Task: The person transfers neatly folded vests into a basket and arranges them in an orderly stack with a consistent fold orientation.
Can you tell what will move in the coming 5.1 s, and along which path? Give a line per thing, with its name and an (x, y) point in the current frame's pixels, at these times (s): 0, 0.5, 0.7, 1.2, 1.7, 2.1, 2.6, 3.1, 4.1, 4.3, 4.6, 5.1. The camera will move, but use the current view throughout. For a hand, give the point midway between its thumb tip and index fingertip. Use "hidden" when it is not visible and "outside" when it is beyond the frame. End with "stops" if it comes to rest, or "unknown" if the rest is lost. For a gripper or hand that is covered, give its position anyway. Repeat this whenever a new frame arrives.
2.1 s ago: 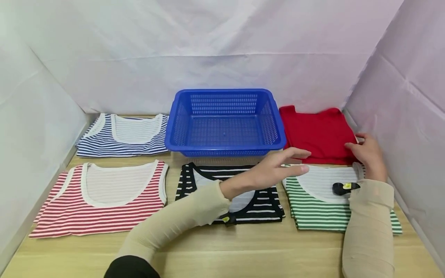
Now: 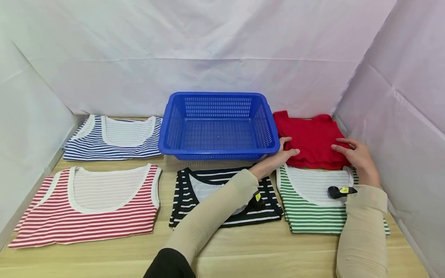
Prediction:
solid red folded vest: (310, 142) (312, 144) (313, 144) (312, 144) (312, 147) (314, 148) (317, 147) (328, 146) (324, 124) (310, 122) (296, 121) (266, 119)
left hand: (297, 143) (295, 144) (295, 144) (295, 145) (294, 146) (293, 146) (298, 145) (309, 147) (291, 125) (275, 121) (256, 118) (226, 111)
right hand: (338, 143) (340, 141) (342, 141) (337, 142) (335, 144) (337, 144) (341, 139) (350, 133) (358, 114) (345, 111) (331, 110) (302, 107)

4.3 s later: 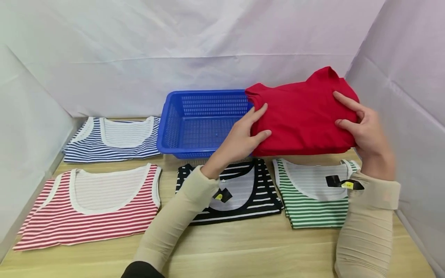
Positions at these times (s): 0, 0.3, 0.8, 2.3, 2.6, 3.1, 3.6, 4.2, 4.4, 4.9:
solid red folded vest: (304, 117) (291, 115) (262, 114) (224, 107) (223, 107) (222, 111) (222, 113) stops
left hand: (270, 117) (252, 114) (222, 108) (185, 103) (185, 103) (187, 106) (188, 107) (191, 108) stops
right hand: (339, 105) (325, 104) (297, 102) (256, 98) (254, 99) (253, 101) (252, 104) (250, 106) stops

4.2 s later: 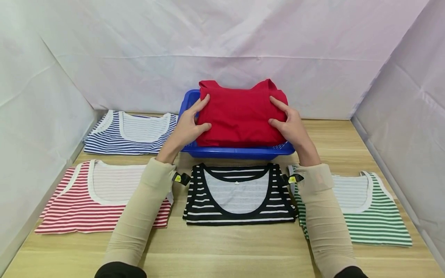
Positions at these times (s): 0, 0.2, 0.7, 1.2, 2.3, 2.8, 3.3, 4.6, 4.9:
solid red folded vest: (241, 116) (241, 116) (240, 117) (238, 118) (238, 119) (238, 120) (237, 121) (235, 125) (235, 126)
left hand: (210, 108) (210, 108) (212, 110) (212, 109) (213, 110) (214, 111) (215, 113) (216, 118) (217, 117)
right hand: (270, 108) (269, 108) (268, 110) (266, 111) (263, 114) (262, 115) (261, 117) (257, 121) (257, 121)

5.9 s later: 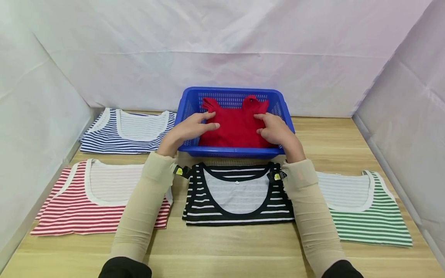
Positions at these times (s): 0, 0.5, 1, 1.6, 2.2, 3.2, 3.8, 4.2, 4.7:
left hand: (217, 118) (217, 119) (216, 121) (217, 127) (212, 135) (219, 130) (218, 140) (220, 139) (230, 129)
right hand: (256, 122) (257, 126) (257, 130) (253, 132) (254, 130) (248, 136) (250, 138) (250, 139) (251, 131)

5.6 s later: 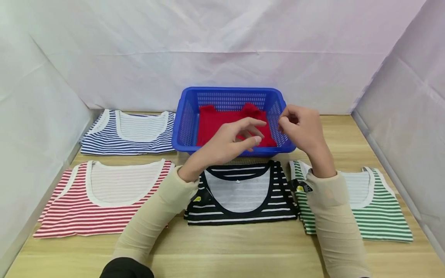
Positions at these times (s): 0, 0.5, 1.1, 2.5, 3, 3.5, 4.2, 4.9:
green and white striped vest: (352, 204) (352, 204) (352, 204) (349, 200) (341, 187) (341, 187) (340, 190) (337, 184)
left hand: (263, 132) (288, 160) (302, 179) (311, 188) (306, 172) (302, 167) (308, 175) (304, 171)
right hand: (283, 120) (327, 131) (369, 154) unknown

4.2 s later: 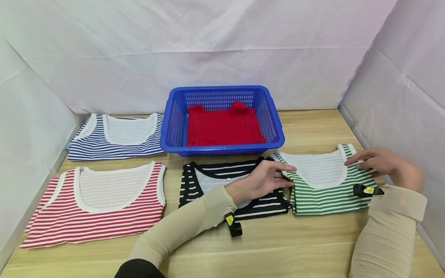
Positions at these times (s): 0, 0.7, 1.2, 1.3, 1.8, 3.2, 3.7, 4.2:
green and white striped vest: (326, 182) (323, 176) (322, 176) (323, 176) (328, 175) (328, 144) (318, 136) (300, 125)
left hand: (295, 169) (291, 165) (293, 169) (294, 171) (299, 173) (286, 142) (273, 130) (249, 117)
right hand: (353, 167) (351, 162) (346, 163) (345, 164) (351, 158) (363, 125) (357, 117) (343, 109)

